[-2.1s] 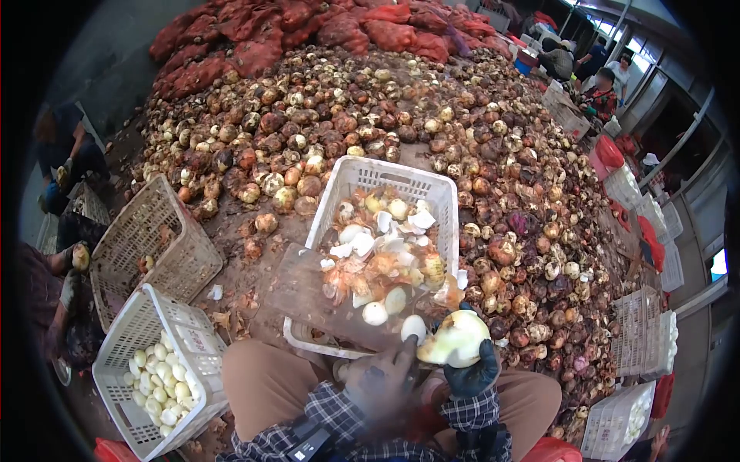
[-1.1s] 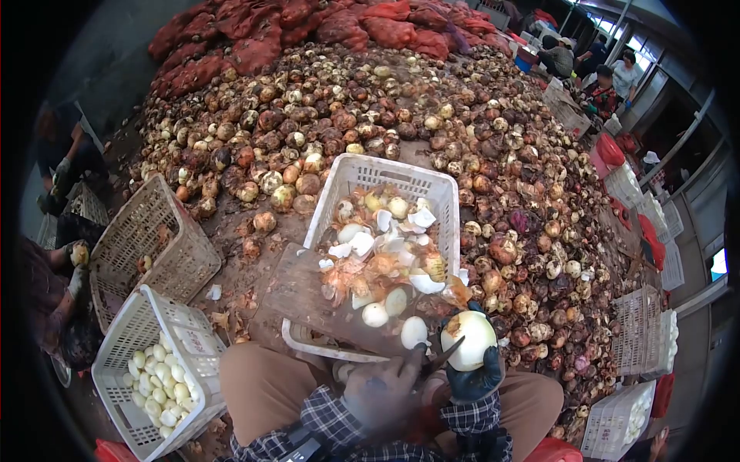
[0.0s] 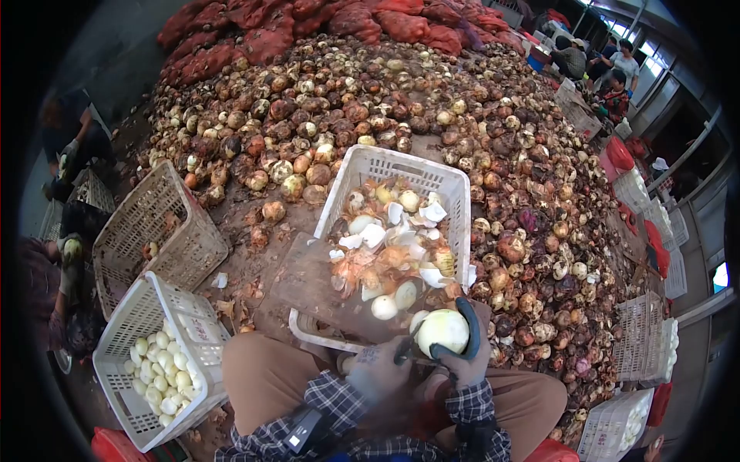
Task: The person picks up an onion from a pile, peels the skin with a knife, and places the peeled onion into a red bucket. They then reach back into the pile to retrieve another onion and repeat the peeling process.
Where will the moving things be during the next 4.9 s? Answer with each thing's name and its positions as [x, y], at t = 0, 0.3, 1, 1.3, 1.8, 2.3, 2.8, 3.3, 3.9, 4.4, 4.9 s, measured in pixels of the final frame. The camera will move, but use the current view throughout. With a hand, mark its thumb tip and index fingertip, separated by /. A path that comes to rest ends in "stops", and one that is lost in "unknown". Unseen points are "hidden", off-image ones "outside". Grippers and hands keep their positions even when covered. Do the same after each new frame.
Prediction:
large white onion: [443, 334] [439, 335] [457, 341] [453, 338] [439, 336] [461, 336] [459, 338] [457, 342] [459, 340] [453, 349] [456, 350]
small dark knife: [410, 337] [411, 354] [433, 343] [427, 343] [412, 342] [414, 324] [432, 319] [427, 320] [423, 302] [423, 319] [432, 325]
left hand: [409, 357]/[406, 336] [405, 358]/[400, 339] [408, 367]/[412, 337] [401, 369]/[402, 344] [410, 362]/[406, 332] [402, 332]/[395, 320] [436, 340]/[429, 308] [437, 344]/[436, 307] [433, 334]/[428, 312] [423, 342]/[423, 317] [436, 352]/[440, 314]
right hand: [433, 352]/[463, 303] [424, 354]/[456, 310] [449, 362]/[465, 307] [444, 358]/[464, 306] [424, 356]/[459, 308] [467, 348]/[463, 308] [467, 346]/[462, 310] [464, 351]/[459, 312] [478, 346]/[462, 312] [467, 360]/[455, 316] [458, 368]/[457, 316]

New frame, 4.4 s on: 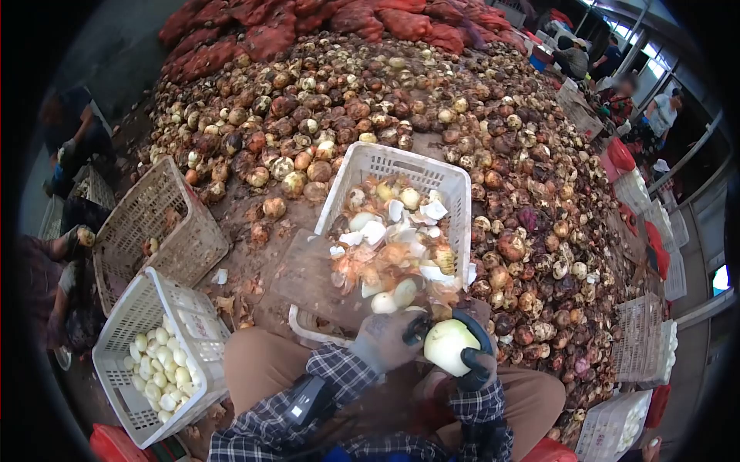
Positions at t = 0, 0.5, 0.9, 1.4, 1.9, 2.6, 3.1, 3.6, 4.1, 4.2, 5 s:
large white onion: [452, 346] [455, 348] [436, 345] [475, 334] [476, 333] [459, 338] [455, 332] [444, 332] [461, 327] stops
small dark knife: [423, 316] [431, 322] [419, 309] [457, 358] [441, 345] [413, 317] [419, 332] [417, 345] [414, 302] [429, 310] [423, 318]
left hand: [422, 339]/[423, 314] [435, 350]/[440, 312] [427, 326]/[423, 309] [415, 379]/[439, 333] [416, 367]/[426, 323] [409, 338]/[405, 321] [406, 357]/[408, 324] [414, 355]/[417, 320] [413, 327]/[416, 308] [420, 337]/[415, 325] [422, 346]/[424, 311]
right hand: [466, 358]/[454, 314] [457, 366]/[457, 314] [438, 364]/[439, 318] [490, 347]/[487, 304] [483, 348]/[490, 306] [466, 353]/[465, 307] [440, 351]/[469, 300] [427, 345]/[463, 309] [465, 337]/[467, 304] [478, 333]/[473, 302] [455, 340]/[471, 300]

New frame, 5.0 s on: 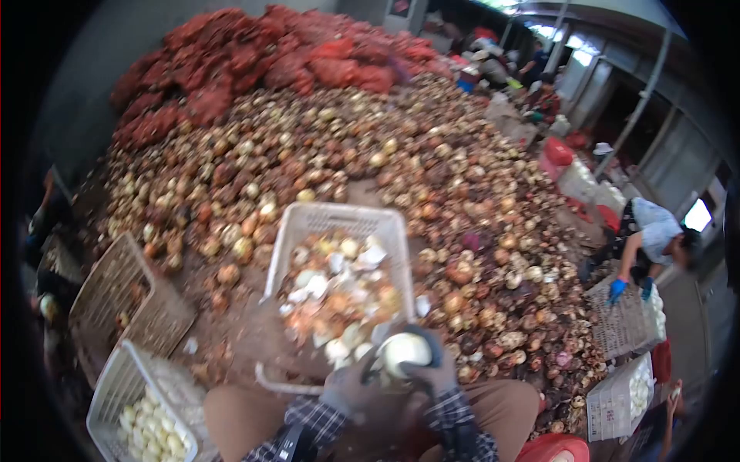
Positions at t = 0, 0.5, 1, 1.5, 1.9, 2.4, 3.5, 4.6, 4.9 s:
large white onion: [406, 355] [394, 365] [399, 365] [405, 361] [402, 354] [431, 349] outside hidden hidden
small dark knife: [373, 356] [367, 361] [379, 375] [385, 373] [375, 357] [353, 327] [342, 341] [345, 316] [350, 313]
left hand: [378, 380]/[374, 349] [372, 380]/[366, 372] [375, 387]/[369, 371] [382, 389]/[371, 381] [375, 367]/[372, 365] [364, 340]/[365, 342] [355, 358]/[349, 355] [353, 330]/[351, 328] [359, 326]/[356, 328]
right hand: [404, 369]/[413, 331] [385, 380]/[396, 342] [397, 382]/[406, 341] [395, 371]/[424, 345] [398, 367]/[417, 331] [453, 346]/[434, 328] outside [459, 309]/[467, 313] [443, 304]/[464, 297]

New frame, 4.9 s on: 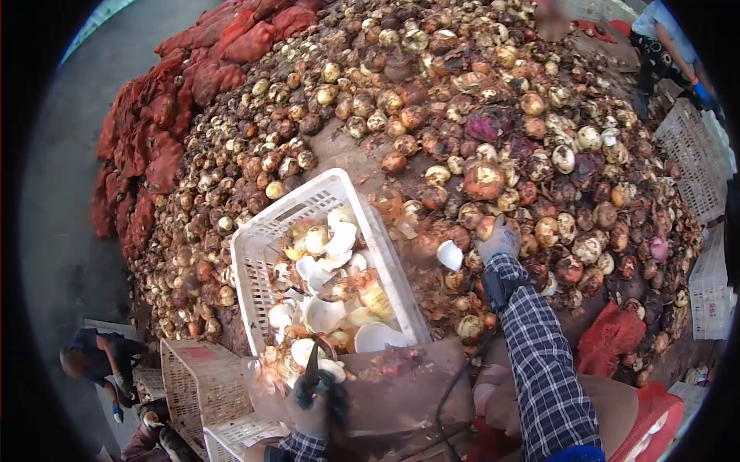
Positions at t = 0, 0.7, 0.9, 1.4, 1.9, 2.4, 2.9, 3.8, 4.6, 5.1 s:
small dark knife: [312, 365] [320, 373] [319, 434] [394, 424] [397, 419] [402, 432] [403, 437] [394, 438] [389, 413] [392, 407]
brown-skinned onion: [488, 229] [432, 334] [414, 406] [416, 407] [415, 407] [410, 409] [431, 402] [400, 413] [419, 388] [433, 400]
left hand: [326, 380]/[330, 377] [331, 393]/[323, 375] [335, 454]/[323, 421] [395, 449]/[381, 425] [397, 447]/[381, 424] [393, 439]/[381, 422] [382, 441]/[374, 422] [402, 451]/[388, 435] [412, 444]/[393, 422] [398, 439]/[391, 423]
right hand: [478, 242]/[505, 217] [426, 374]/[428, 309] [412, 432]/[406, 388] [414, 433]/[405, 391] [415, 433]/[405, 387] [410, 435]/[400, 392] [413, 421]/[429, 387] [388, 420]/[394, 394] [414, 390]/[404, 372] [436, 427]/[414, 393]

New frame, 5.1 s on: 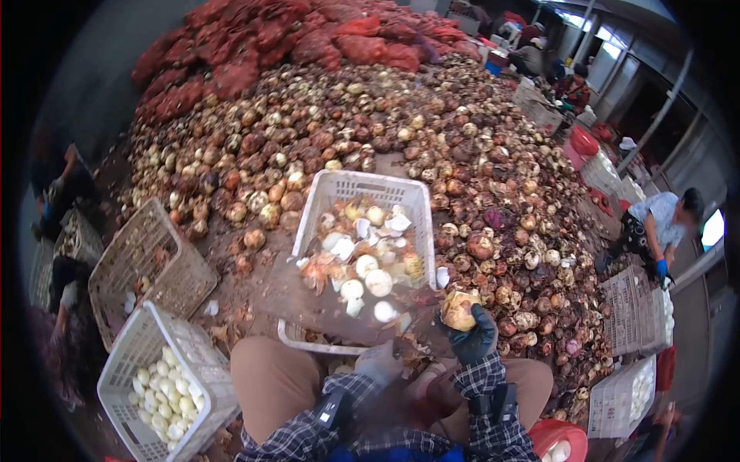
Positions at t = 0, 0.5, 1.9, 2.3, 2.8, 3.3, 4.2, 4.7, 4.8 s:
small dark knife: [407, 330] [448, 312] [446, 323] [448, 329] [441, 320] [421, 303] [431, 306] [420, 304] [419, 304]
brown-skinned onion: [461, 310] [483, 288] [484, 286] [489, 286] [476, 289] [474, 290] [467, 289] [465, 295] [463, 295]
left hand: [404, 357]/[392, 350] [435, 339]/[439, 317] [435, 352]/[434, 327] [436, 359]/[433, 334] [436, 347]/[435, 319] [417, 329]/[407, 298] [420, 337]/[416, 307] [413, 330]/[412, 306] [415, 329]/[414, 307]
right hand: [478, 307]/[461, 295] [497, 298]/[473, 256] [497, 296]/[473, 260] [510, 288]/[481, 260] [495, 291]/[470, 264] [482, 299]/[477, 266] [468, 299]/[470, 270] [477, 296]/[463, 274] [482, 291]/[462, 276]

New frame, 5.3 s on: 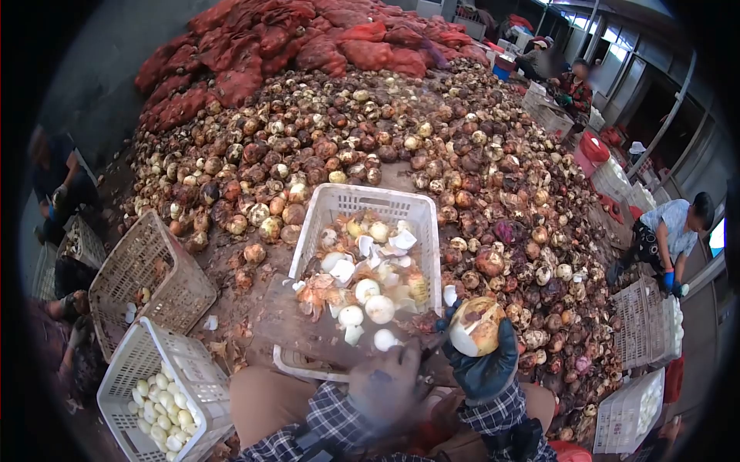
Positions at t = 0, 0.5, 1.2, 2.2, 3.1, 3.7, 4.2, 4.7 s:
small dark knife: [432, 350] [436, 335] [412, 320] [398, 293] [414, 343] [437, 352] [438, 353] [422, 344]
brown-skinned onion: [476, 327] [478, 327] [445, 348] [430, 354] [464, 337] [477, 336] [481, 335] [462, 336]
left hand: [424, 380]/[416, 342] [415, 376]/[411, 333] [413, 344]/[405, 324] [409, 334]/[398, 310] [410, 366]/[416, 322] [416, 381]/[424, 332] [414, 382]/[427, 336] [417, 374]/[419, 334]
right hand: [510, 323]/[476, 306] [506, 324]/[478, 305] [459, 349]/[443, 322] [455, 348]/[429, 326] [490, 335]/[463, 305] [495, 346]/[479, 299] [497, 353]/[484, 293] [469, 343]/[467, 300]

